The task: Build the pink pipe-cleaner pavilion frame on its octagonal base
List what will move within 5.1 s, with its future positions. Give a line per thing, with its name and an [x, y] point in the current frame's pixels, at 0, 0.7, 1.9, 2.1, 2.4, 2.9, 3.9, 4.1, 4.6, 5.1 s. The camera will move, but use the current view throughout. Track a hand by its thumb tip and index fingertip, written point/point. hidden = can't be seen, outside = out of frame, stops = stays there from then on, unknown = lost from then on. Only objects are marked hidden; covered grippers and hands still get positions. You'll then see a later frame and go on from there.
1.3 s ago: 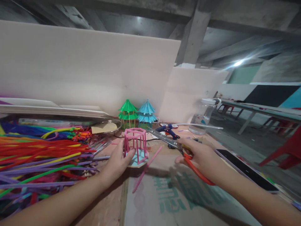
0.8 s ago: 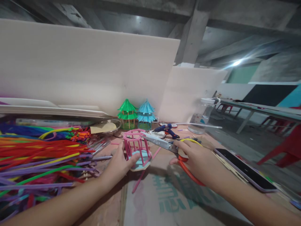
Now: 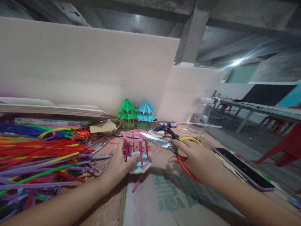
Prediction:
pink pavilion frame on octagonal base: [137, 152] [137, 152] [142, 151] [143, 154] [143, 155] [142, 153] [141, 153] [139, 150] [142, 154] [141, 151]
red and yellow handled scissors: [177, 150] [178, 149] [186, 160] stops
left hand: [139, 152]/[132, 141] [137, 152]/[133, 144] [144, 160]/[138, 146] unknown
right hand: [169, 157]/[173, 147] [171, 155]/[175, 145] [150, 144]/[148, 148] [149, 150]/[146, 153] [150, 154]/[149, 157] [157, 142]/[154, 146] [156, 147]/[155, 153] [163, 136]/[165, 143] [155, 152]/[151, 156] [153, 142]/[152, 151]

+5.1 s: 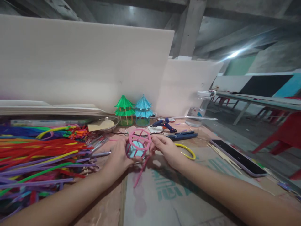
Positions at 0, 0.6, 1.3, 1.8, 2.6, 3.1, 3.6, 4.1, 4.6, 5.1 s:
pink pavilion frame on octagonal base: [138, 146] [137, 148] [139, 148] [136, 144] [141, 151] [141, 151] [142, 152] [145, 151] [146, 155] [148, 157]
long pink pipe cleaner: [143, 167] [143, 167] [143, 167] [145, 164] [124, 184] [154, 120] [158, 129] hidden hidden hidden
left hand: [139, 155]/[134, 141] [137, 139]/[136, 145] [136, 133]/[139, 138] [136, 135]/[132, 139] [137, 137]/[136, 142] [135, 139]/[133, 128] [140, 158]/[139, 130] [145, 163]/[143, 141] [144, 162]/[145, 142] [144, 163]/[145, 143]
right hand: [149, 137]/[149, 146] [147, 145]/[146, 151] [155, 141]/[149, 153] [154, 133]/[150, 138] [149, 165]/[144, 173] [164, 131]/[155, 124] [163, 135]/[157, 130] [175, 130]/[174, 129] [171, 130]/[168, 123] [168, 129]/[166, 126]

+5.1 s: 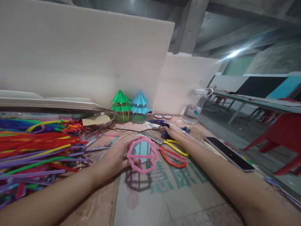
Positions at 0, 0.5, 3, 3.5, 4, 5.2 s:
pink pavilion frame on octagonal base: [142, 153] [140, 146] [140, 145] [139, 145] [139, 146] [140, 149]
blue hot glue gun: [163, 124] [181, 106] hidden hidden hidden [159, 119]
left hand: [138, 159]/[140, 139] [138, 155]/[137, 137] stops
right hand: [164, 126]/[162, 123] [173, 108]/[174, 114] unknown

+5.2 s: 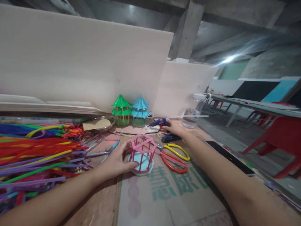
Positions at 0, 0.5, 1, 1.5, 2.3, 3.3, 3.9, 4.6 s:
long pink pipe cleaner: hidden [159, 149] [156, 148] [153, 147] [149, 148] [149, 149] [150, 150] [173, 159]
left hand: [139, 164]/[138, 140] [139, 164]/[139, 142] [138, 164]/[139, 143] [139, 165]/[138, 143] [139, 166]/[139, 143] [136, 163]/[134, 135] [135, 161]/[136, 139] [138, 161]/[129, 130]
right hand: [163, 127]/[163, 126] [158, 138]/[157, 140] [155, 140]/[152, 140] [156, 148]/[152, 151] [153, 150]/[147, 151] [154, 154]/[150, 155] [156, 154]/[153, 154] [160, 139]/[159, 138]

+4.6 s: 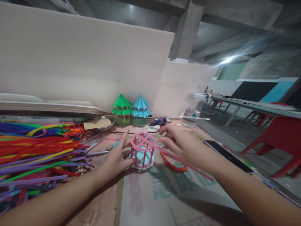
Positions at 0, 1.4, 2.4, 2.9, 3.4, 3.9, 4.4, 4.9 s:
long pink pipe cleaner: [174, 157] [169, 149] [169, 149] [169, 149] [169, 149] [174, 153] [173, 151] [170, 149]
left hand: [139, 159]/[130, 129] [128, 138]/[122, 147] [127, 138]/[121, 149] [128, 141]/[125, 135] [131, 142]/[133, 147] [134, 148]/[139, 146] [138, 156]/[137, 155] [137, 153]/[138, 150]
right hand: [161, 138]/[160, 137] [155, 141]/[154, 142] [155, 143]/[153, 142] [154, 143]/[153, 143] [151, 139]/[147, 142] [146, 147]/[150, 152] [157, 130]/[160, 135] [184, 114]/[186, 122]

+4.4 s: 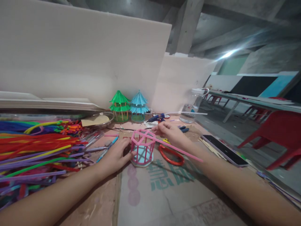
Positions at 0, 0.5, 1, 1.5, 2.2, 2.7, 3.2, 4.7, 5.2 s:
pink pavilion frame on octagonal base: [142, 148] [140, 145] [140, 145] [141, 145] [141, 145] [141, 145] [143, 145] [138, 147] [136, 147]
long pink pipe cleaner: [169, 146] [167, 144] [166, 144] [165, 143] [166, 143] [164, 142] [165, 139] [163, 155] [143, 166]
right hand: [154, 125]/[157, 131] [180, 109]/[182, 117] [168, 139]/[162, 140] [190, 122]/[192, 126] [170, 141]/[164, 142] [203, 91]/[201, 95] [178, 101]/[163, 108] [152, 143]/[148, 141] [143, 150]/[136, 154]

